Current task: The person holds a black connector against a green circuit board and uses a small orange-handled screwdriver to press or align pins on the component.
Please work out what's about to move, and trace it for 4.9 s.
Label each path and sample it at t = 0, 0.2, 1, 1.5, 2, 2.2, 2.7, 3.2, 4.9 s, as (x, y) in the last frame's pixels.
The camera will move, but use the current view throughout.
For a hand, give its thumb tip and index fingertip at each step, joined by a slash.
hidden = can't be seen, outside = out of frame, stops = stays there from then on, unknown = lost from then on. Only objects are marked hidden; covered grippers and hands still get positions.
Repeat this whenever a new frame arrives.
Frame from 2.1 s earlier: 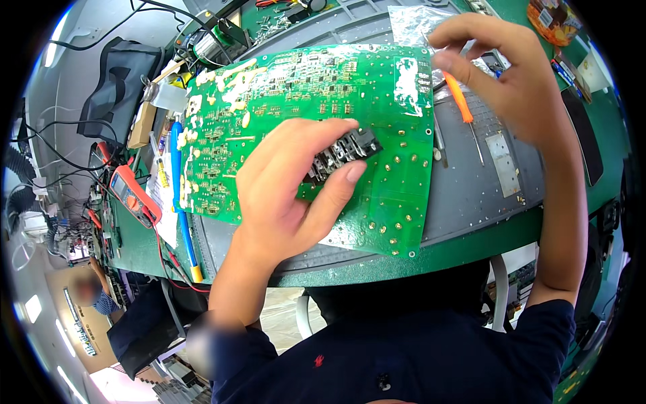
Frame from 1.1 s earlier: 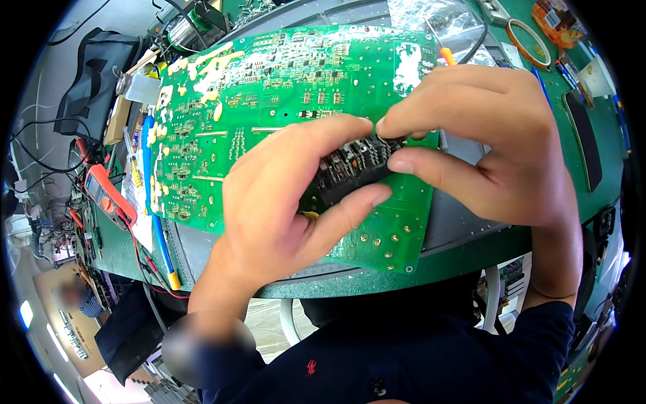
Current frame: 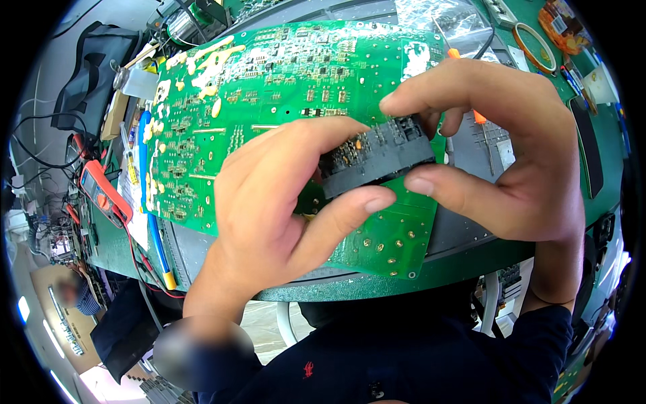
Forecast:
black multi-pin connector: (376, 157) (380, 157) (383, 162) (368, 166) (401, 161) (395, 151) (378, 155) (385, 168) hidden
left hand: (383, 204)/(348, 126) (391, 204)/(346, 130) (375, 196)/(366, 145) (380, 213)/(345, 163) (381, 208)/(377, 141) (369, 193)/(368, 137) (364, 193)/(347, 125) (385, 216)/(359, 138) unknown
right hand: (431, 179)/(408, 109) (415, 188)/(401, 108) (417, 192)/(421, 127) (409, 199)/(410, 130) (417, 210)/(409, 119) (428, 178)/(392, 98) (439, 175)/(410, 107) (443, 192)/(419, 127) unknown

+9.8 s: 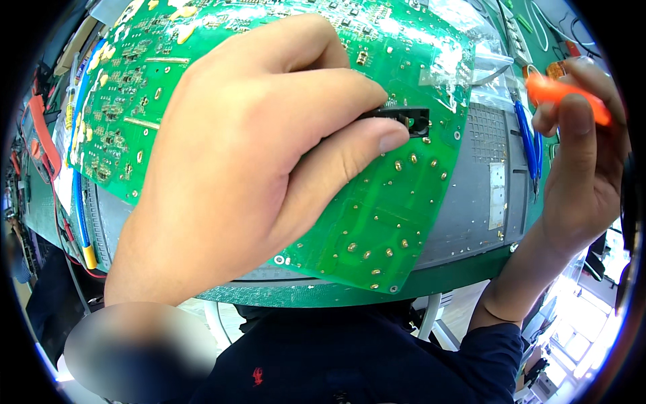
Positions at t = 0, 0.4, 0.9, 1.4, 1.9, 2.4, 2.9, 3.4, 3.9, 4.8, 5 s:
black multi-pin connector: (396, 115) (392, 125) (390, 125) (399, 132) (405, 132) (402, 133) (401, 131) (406, 128) (420, 152) hidden hidden
orange-handled screwdriver: (565, 95) hidden (575, 207) (577, 189) (574, 202) (572, 215) (574, 217) (575, 198) (569, 172) (574, 205) (572, 211)
left hand: (369, 146)/(373, 96) (343, 155)/(375, 97) (354, 153)/(382, 96) (353, 153)/(392, 97) (361, 156)/(396, 98) (368, 154)/(399, 91) (368, 151)/(393, 88) (385, 152)/(405, 87) (368, 172)/(387, 129) (359, 166)/(406, 134) (361, 165)/(404, 131)

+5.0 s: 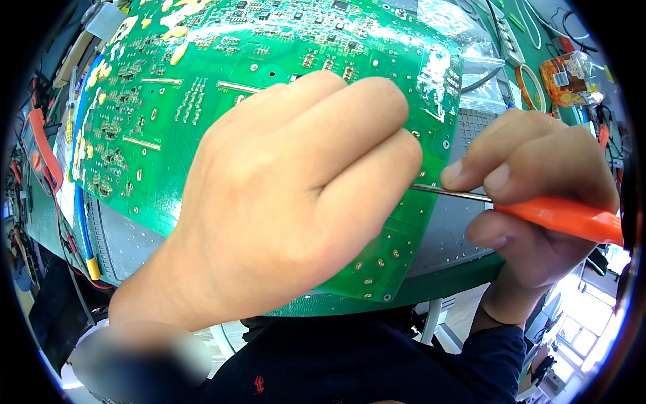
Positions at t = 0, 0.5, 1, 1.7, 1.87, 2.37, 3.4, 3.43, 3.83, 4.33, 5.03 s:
orange-handled screwdriver: (561, 217) (558, 236) (563, 228) (570, 235) (569, 228) (571, 253) (560, 279) (553, 285) (540, 298) (512, 334) (581, 226)
left hand: (350, 178)/(389, 144) (356, 178)/(391, 145) (363, 183)/(390, 146) (374, 193)/(395, 152) (372, 192)/(393, 151) (375, 191)/(396, 156) (373, 183)/(400, 150) (369, 182)/(397, 149) (370, 184)/(402, 151) (373, 181)/(401, 147) (379, 190)/(397, 151)
right hand: (461, 263)/(503, 180) (440, 259)/(483, 188) (442, 239)/(477, 181) (453, 259)/(487, 190) (457, 261)/(491, 193) (443, 260)/(485, 204) (520, 267)/(478, 191) (517, 264)/(473, 192) (504, 252)/(460, 207) (481, 300)/(449, 225) (598, 204)/(500, 183)

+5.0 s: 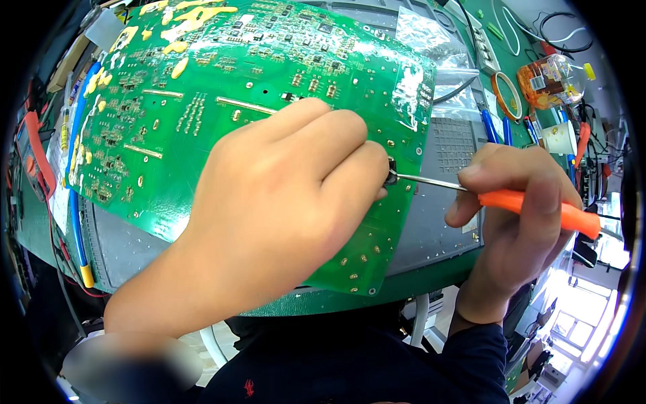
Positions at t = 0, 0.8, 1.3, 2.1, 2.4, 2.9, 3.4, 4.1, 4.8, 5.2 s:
black multi-pin connector: (391, 172) (401, 178) hidden hidden hidden hidden (396, 175) (387, 169) (377, 162) (380, 166)
orange-handled screwdriver: (542, 208) (532, 244) (524, 249) (523, 236) (523, 258) (509, 281) (501, 298) (524, 225) (521, 178) (522, 185)
left hand: (358, 193)/(372, 157) (356, 199)/(371, 158) (351, 200)/(377, 161) (343, 201)/(373, 158) (352, 197)/(376, 160) (352, 196)/(375, 161) (354, 195)/(377, 159) (366, 178)/(377, 154) (365, 178)/(364, 148) (359, 183)/(366, 148)
right hand: (553, 185)/(465, 180) (523, 228)/(449, 197) (517, 264)/(444, 201) (507, 207)/(439, 192) (498, 224)/(437, 206) (477, 255)/(425, 213) (459, 296)/(420, 216) (410, 230)/(459, 104) (406, 174)/(424, 152) (405, 173)/(428, 156)

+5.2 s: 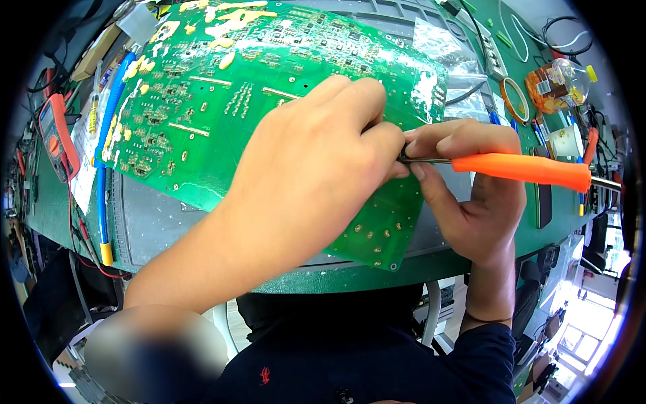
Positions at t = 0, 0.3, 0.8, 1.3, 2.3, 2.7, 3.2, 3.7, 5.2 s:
black multi-pin connector: (403, 154) (401, 154) (399, 153) (401, 155) (409, 158) (408, 156) (409, 162) (409, 169) (421, 171)
orange-handled screwdriver: (523, 169) (523, 173) (522, 181) (520, 190) (519, 203) (523, 176) (523, 155) (542, 174) (559, 204)
left hand: (384, 169)/(391, 138) (378, 172)/(389, 141) (374, 173)/(388, 140) (373, 172)/(386, 139) (379, 176)/(393, 145) (377, 174)/(391, 141) (377, 176)/(395, 148) (367, 175)/(395, 145) (374, 188)/(405, 141)
right hand: (423, 163)/(443, 143) (421, 167)/(442, 148) (417, 166)/(440, 152) (415, 178)/(438, 153) (420, 181)/(436, 158) (452, 185)/(472, 127) (457, 172)/(481, 126) (498, 183)/(510, 130) (530, 247)/(554, 170)

